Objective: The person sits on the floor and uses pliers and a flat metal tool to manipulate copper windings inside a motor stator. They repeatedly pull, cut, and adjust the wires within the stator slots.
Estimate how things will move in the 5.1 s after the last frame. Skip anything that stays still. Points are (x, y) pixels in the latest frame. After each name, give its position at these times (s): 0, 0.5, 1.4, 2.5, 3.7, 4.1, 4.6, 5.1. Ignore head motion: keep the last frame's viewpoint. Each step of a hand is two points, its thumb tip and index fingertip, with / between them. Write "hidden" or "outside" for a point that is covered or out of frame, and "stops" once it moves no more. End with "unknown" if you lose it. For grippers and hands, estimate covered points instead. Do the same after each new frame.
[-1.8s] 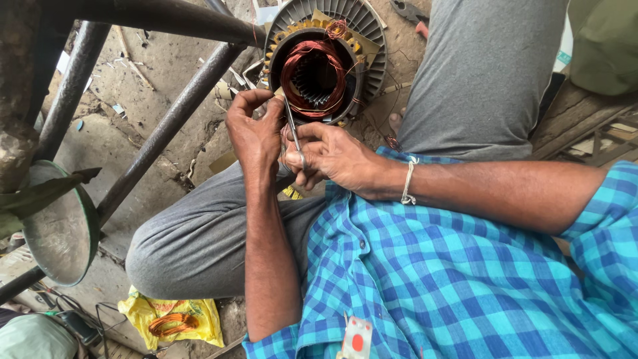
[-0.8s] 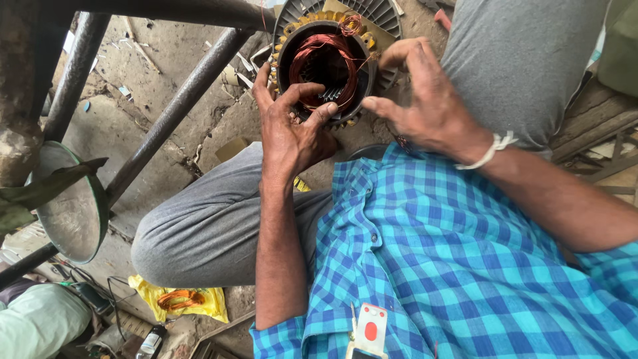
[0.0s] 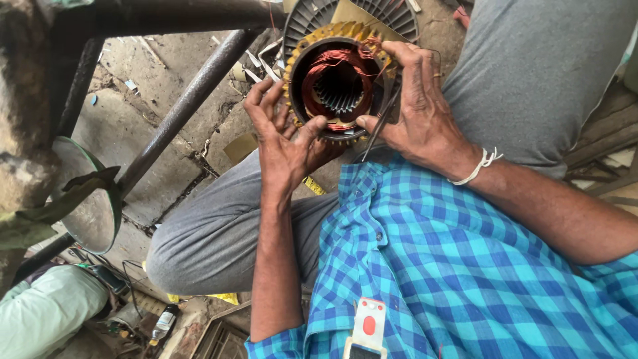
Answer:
metal scissors: (382, 120) (382, 119) (385, 120) (367, 101) hidden (561, 62) (450, 96) (460, 153)
yellow motor stator with copper windings: (337, 84) (340, 86) (306, 90) (303, 76) (315, 89) (317, 135) stops
left hand: (334, 121)/(273, 78) (321, 119)/(278, 74) (337, 130)/(324, 120) (305, 121)/(300, 114) (304, 127)/(295, 112) (276, 136)/(270, 121) (91, 326)/(84, 322) (249, 219)/(245, 218)
right hand: (357, 125)/(388, 43) (358, 123)/(389, 41) (348, 124)/(371, 64) (341, 109)/(353, 47) (369, 94)/(382, 44) (516, 34)/(494, 37) (439, 100)/(440, 78) (453, 146)/(450, 137)

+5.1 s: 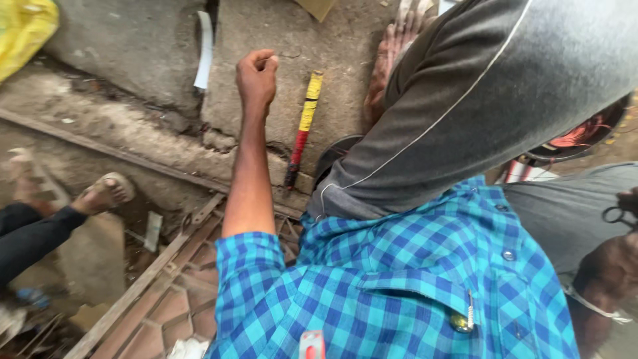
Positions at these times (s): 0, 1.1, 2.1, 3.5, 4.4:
metal scissors: (624, 213) outside outside outside (580, 182)
tan insulation paper sheet: (317, 7) hidden (564, 150) (551, 140) (479, 14)
right hand: outside/(620, 199) (632, 183)/outside outside outside (527, 222)/(557, 178)

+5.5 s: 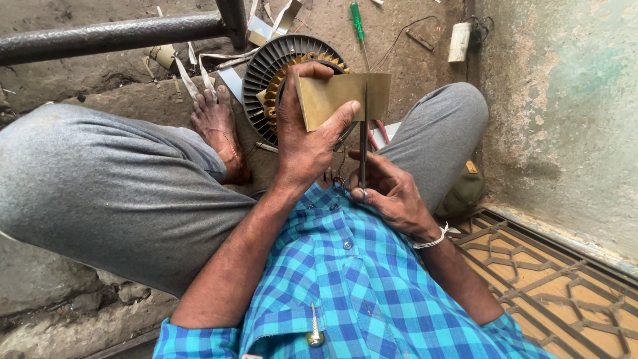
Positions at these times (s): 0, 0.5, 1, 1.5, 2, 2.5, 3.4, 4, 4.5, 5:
metal scissors: (363, 148) (382, 137) (437, 150) (493, 127) (515, 131) (512, 137) (487, 133) (490, 134) (495, 132) (494, 128)
tan insulation paper sheet: (337, 98) (349, 111) (331, 84) (463, 72) (474, 93) (474, 101) (456, 101) (462, 103) stops
small tan paper offcut: (379, 97) (364, 61) (349, 23) stops
left hand: (355, 105)/(329, 78) (368, 121)/(351, 90) (337, 75)/(340, 66) (315, 70)/(330, 42) (371, 84)/(378, 38) (303, 17)/(305, 3) (355, 114)/(361, 95) (362, 109)/(368, 102) (364, 41)/(364, 35) (364, 71)/(363, 81)
right hand: (353, 194)/(350, 153) (367, 185)/(370, 146) (388, 134)/(396, 122) (451, 89)/(451, 92) (492, 99)/(480, 97) (495, 113)/(479, 110) (476, 115)/(462, 113) (480, 117)/(466, 109) stops

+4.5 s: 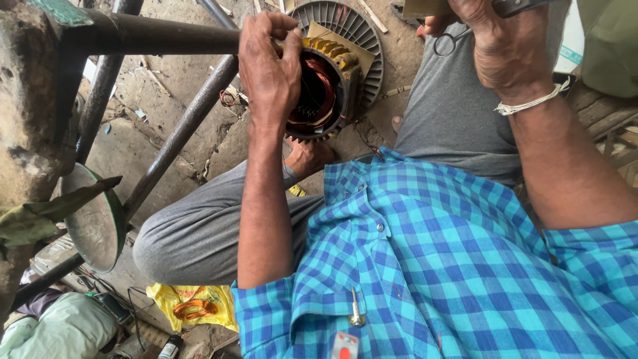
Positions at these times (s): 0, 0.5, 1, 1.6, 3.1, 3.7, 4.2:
metal scissors: (506, 9) (499, 5) (477, 27) (364, 91) (348, 102) (344, 115) (339, 70)
tan insulation paper sheet: (425, 8) (423, 7) (408, 10) (295, 96) (302, 96) (307, 103) (297, 80)
left hand: (296, 31)/(290, 29) (263, 108)/(277, 109) (301, 167)/(296, 173) (306, 141)/(294, 125) (298, 146)/(292, 147) (294, 42)/(292, 23) (266, 88)/(266, 82)
right hand: (465, 2)/(444, 11) (460, 5)/(445, 8) (403, 38)/(411, 27) (323, 83)/(332, 80) (326, 93)/(324, 87) (318, 103)/(316, 94) (313, 62)/(330, 66)

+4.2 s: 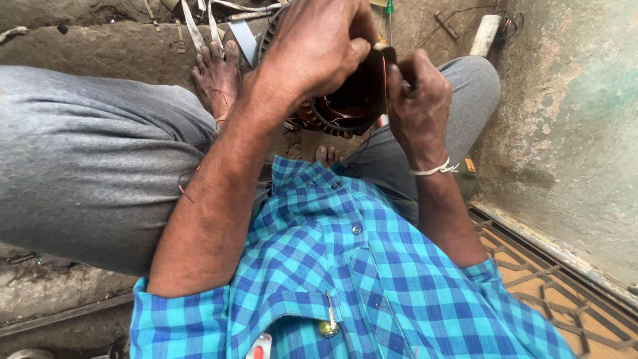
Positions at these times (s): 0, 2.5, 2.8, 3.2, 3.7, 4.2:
metal scissors: (406, 88) (437, 71) (448, 88) (387, 90) (358, 59) (333, 44)
tan insulation paper sheet: (377, 62) hidden hidden (372, 36) (368, 34) (351, 25)
right hand: (394, 62)/(400, 77) (405, 67)/(404, 88) (438, 64)/(419, 66) (392, 57)/(382, 53) (377, 51)/(383, 53) (354, 40)/(362, 38)

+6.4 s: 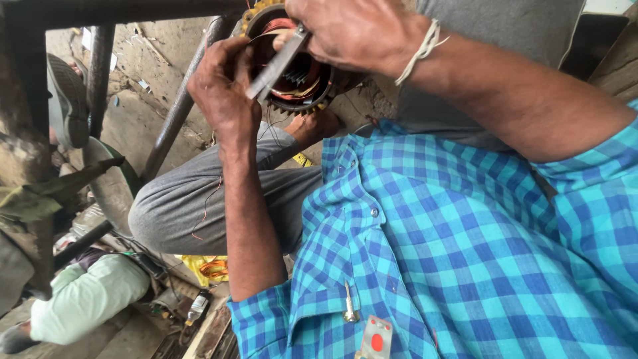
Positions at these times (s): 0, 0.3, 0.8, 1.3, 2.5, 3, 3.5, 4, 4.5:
metal scissors: (283, 60) (289, 66) (305, 58) (311, 17) (311, 10) outside outside (342, 107) (372, 52)
tan insulation paper sheet: (269, 35) (256, 40) (254, 79) (253, 110) (269, 103) (234, 129) (214, 112) stops
left hand: (248, 47)/(245, 41) (247, 45)/(244, 41) (239, 56)/(232, 52) (259, 40)/(254, 32) unknown
right hand: (292, 35)/(304, 18) (294, 29)/(301, 26) (280, 47)/(288, 38) (311, 62)/(319, 54) (312, 56)/(327, 52) (278, 36)/(290, 21) (222, 42)/(244, 47) (326, 145)/(311, 122) (388, 112)/(372, 63)

